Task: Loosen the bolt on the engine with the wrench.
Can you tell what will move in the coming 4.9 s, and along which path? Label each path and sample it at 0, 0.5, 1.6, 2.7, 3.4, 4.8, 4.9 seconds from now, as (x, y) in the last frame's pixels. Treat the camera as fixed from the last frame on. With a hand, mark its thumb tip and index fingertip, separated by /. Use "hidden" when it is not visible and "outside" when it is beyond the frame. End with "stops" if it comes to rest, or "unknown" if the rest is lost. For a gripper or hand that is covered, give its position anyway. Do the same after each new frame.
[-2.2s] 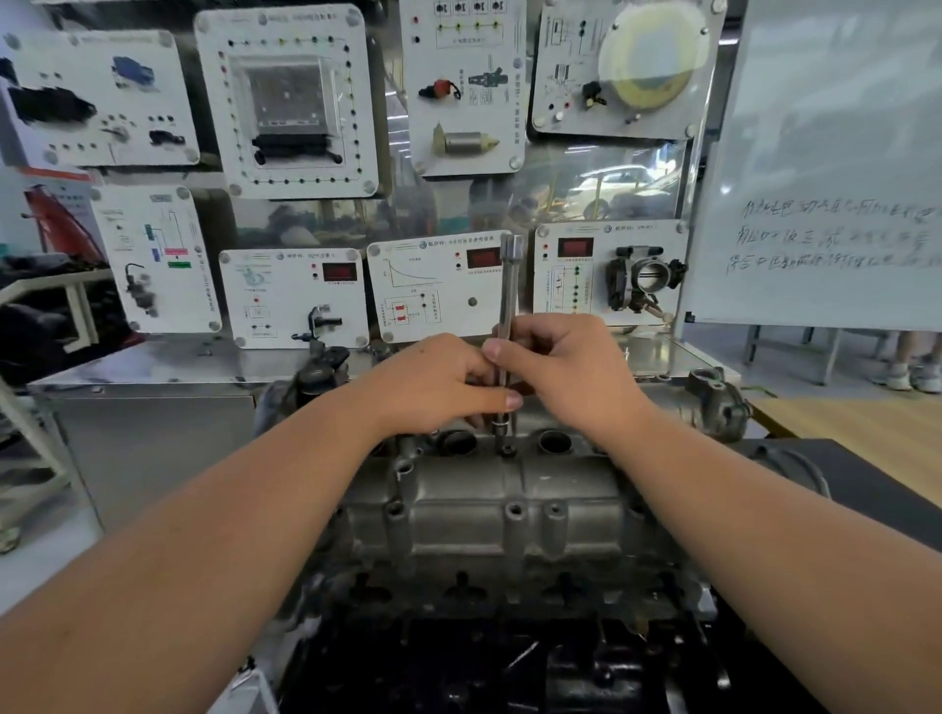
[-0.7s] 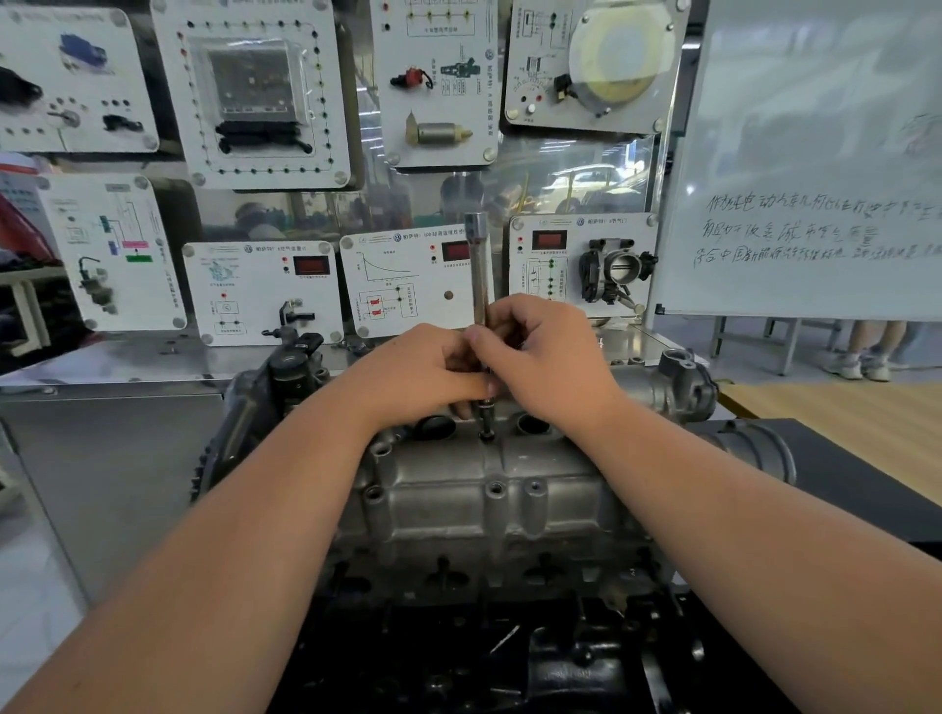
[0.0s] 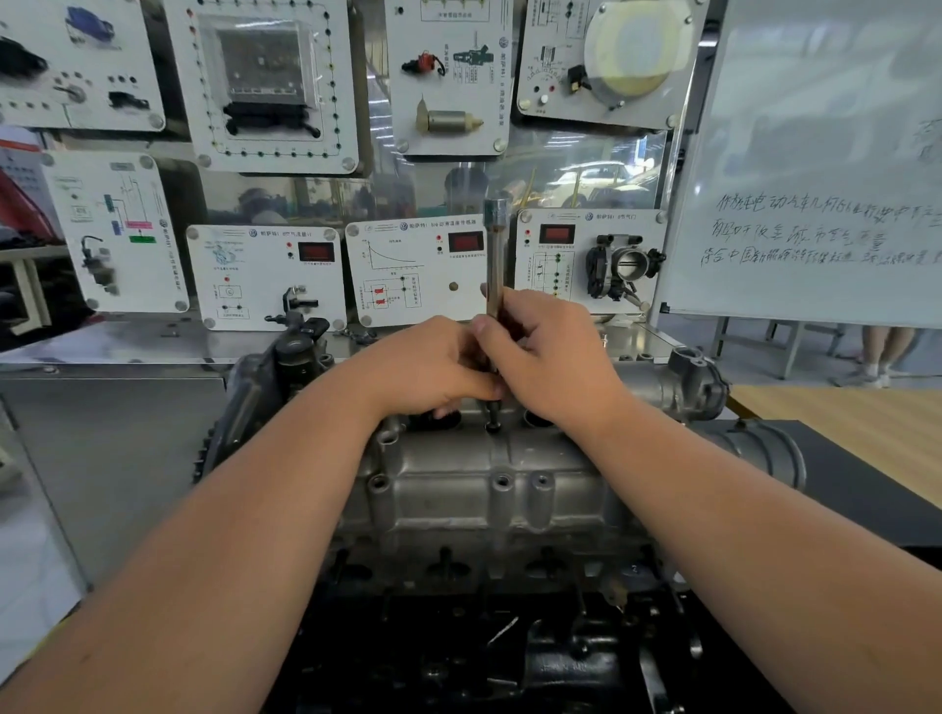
left hand: (502, 390)/(503, 395) (511, 390)/(504, 400) (512, 394)/(505, 393) (511, 391)/(510, 372) stops
right hand: (476, 320)/(505, 341) (475, 316)/(494, 330) (473, 316)/(480, 287) (480, 311)/(476, 286) (484, 314)/(490, 316) (485, 312)/(491, 302) (476, 307)/(493, 317)

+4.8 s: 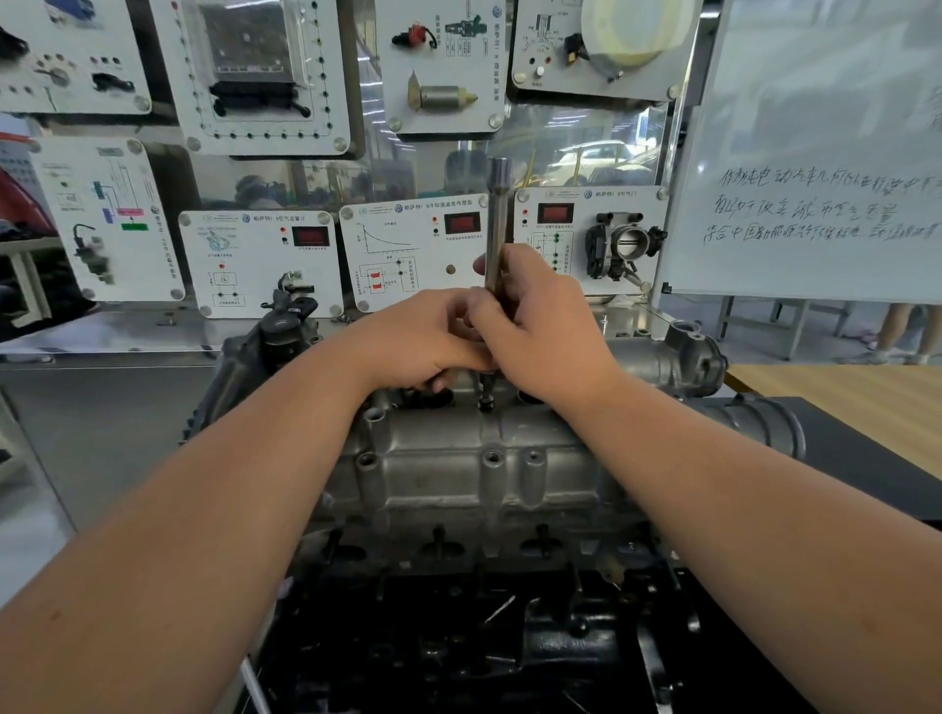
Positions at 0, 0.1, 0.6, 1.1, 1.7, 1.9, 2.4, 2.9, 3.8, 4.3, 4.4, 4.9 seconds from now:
left hand: (500, 361)/(500, 345) (499, 363)/(500, 350) (504, 357)/(510, 335) (493, 364)/(493, 350) (514, 360)/(508, 334) (500, 361)/(486, 335) (509, 361)/(510, 322) (498, 364)/(507, 333) (503, 364)/(509, 336) (495, 363)/(494, 338) (502, 364)/(506, 346) (512, 365)/(510, 348)
right hand: (475, 287)/(481, 277) (465, 282)/(484, 292) (471, 283)/(479, 225) (462, 291)/(479, 273) (478, 286)/(471, 266) (486, 284)/(482, 278) (480, 282)/(481, 225) (478, 287)/(476, 240) (483, 288)/(487, 292) (478, 291)/(482, 299) (468, 290)/(475, 288) (464, 290)/(470, 261)

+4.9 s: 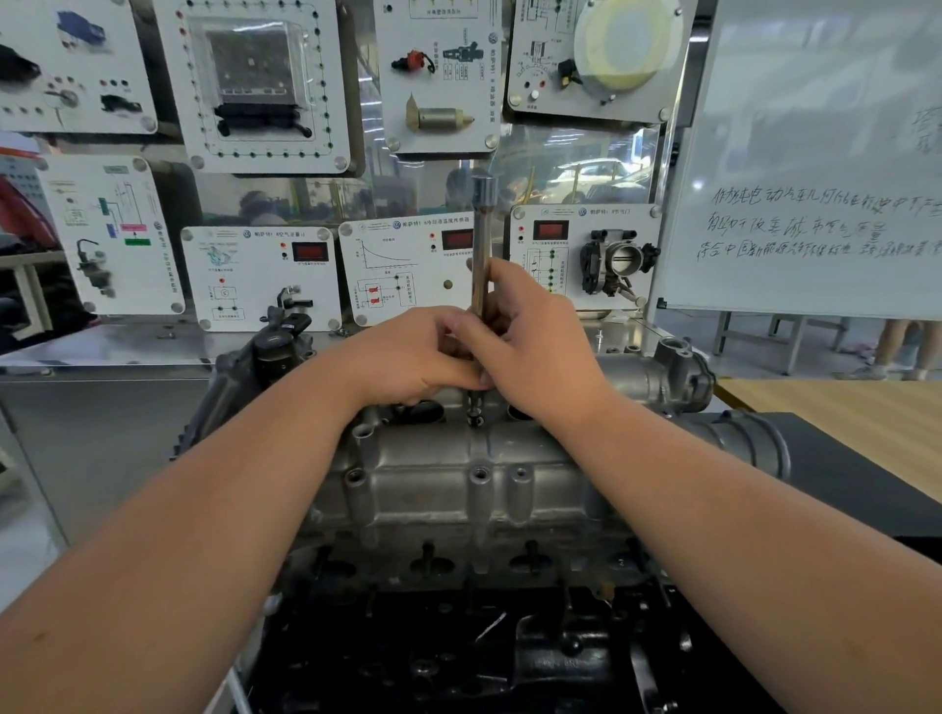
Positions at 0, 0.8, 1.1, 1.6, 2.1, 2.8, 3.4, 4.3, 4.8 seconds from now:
right hand: (454, 307)/(460, 279) (460, 308)/(467, 294) (469, 304)/(470, 288) (460, 308)/(464, 295) (454, 308)/(460, 255) (473, 305)/(467, 295) (456, 301)/(455, 274) (461, 310)/(456, 291) (456, 308)/(455, 264)

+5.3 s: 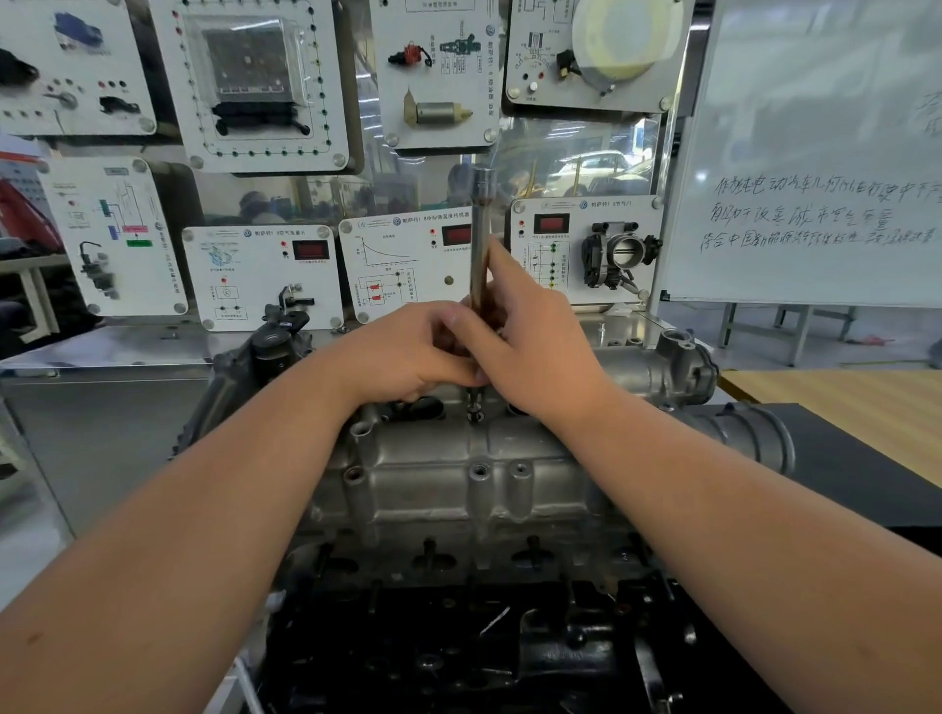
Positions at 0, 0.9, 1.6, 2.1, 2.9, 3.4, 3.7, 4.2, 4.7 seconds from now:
right hand: (454, 302)/(462, 227) (453, 303)/(454, 266) (474, 303)/(473, 297) (463, 301)/(465, 295) (471, 297)/(464, 278) (467, 297)/(458, 271) (466, 301)/(454, 263) (471, 300)/(459, 255) (466, 299)/(460, 277)

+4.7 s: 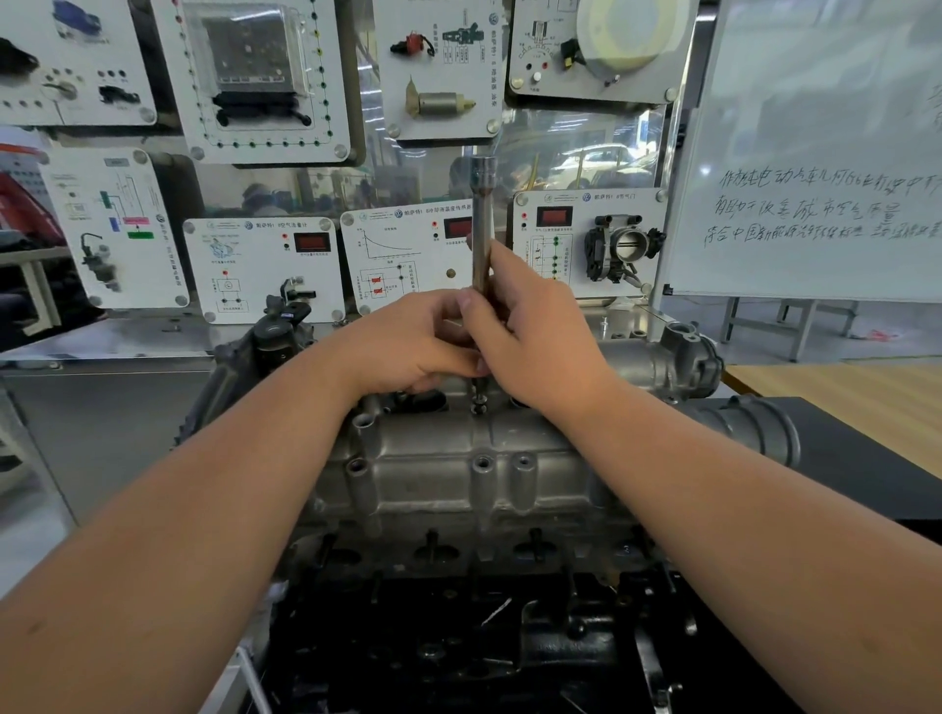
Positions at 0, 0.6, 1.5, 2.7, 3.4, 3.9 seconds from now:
left hand: (492, 370)/(497, 342) (498, 371)/(498, 349) (496, 371)/(498, 341) (499, 369)/(503, 341) (491, 370)/(494, 349) (498, 355)/(485, 363)
right hand: (469, 290)/(463, 268) (456, 295)/(465, 235) (472, 293)/(465, 260) (465, 289)/(484, 219) (476, 293)/(467, 257) (499, 257)/(490, 293)

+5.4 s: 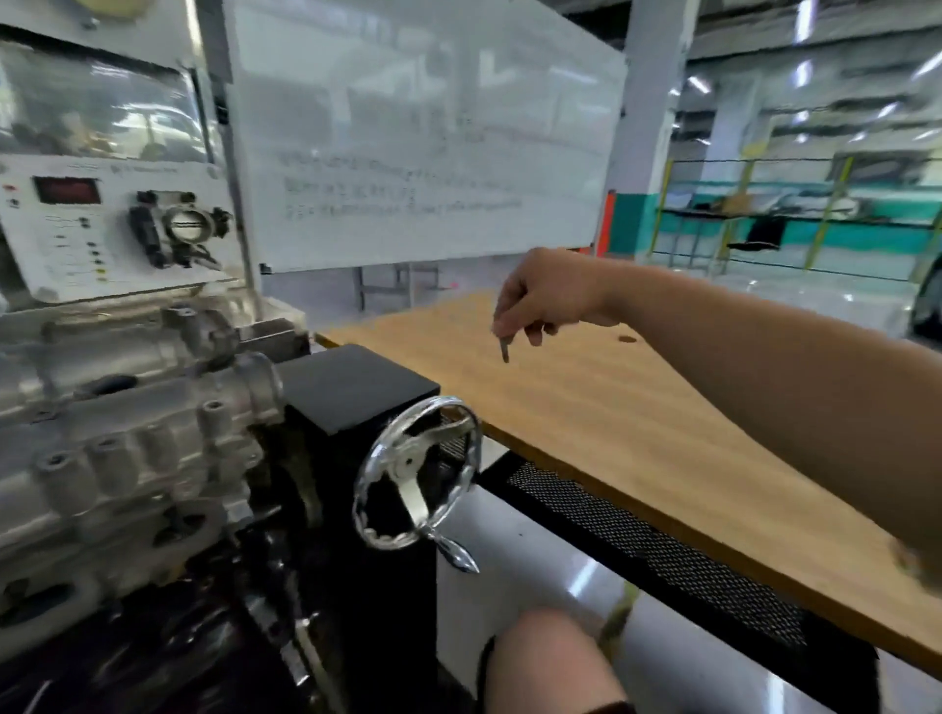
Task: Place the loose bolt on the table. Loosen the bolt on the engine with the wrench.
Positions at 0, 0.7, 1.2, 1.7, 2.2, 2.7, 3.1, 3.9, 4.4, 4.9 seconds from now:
long steel socket wrench extension: hidden hidden hidden outside outside outside outside outside (0, 266) outside
dark steel bolt: (503, 347) (738, 463) (913, 549) hidden hidden hidden hidden hidden hidden hidden

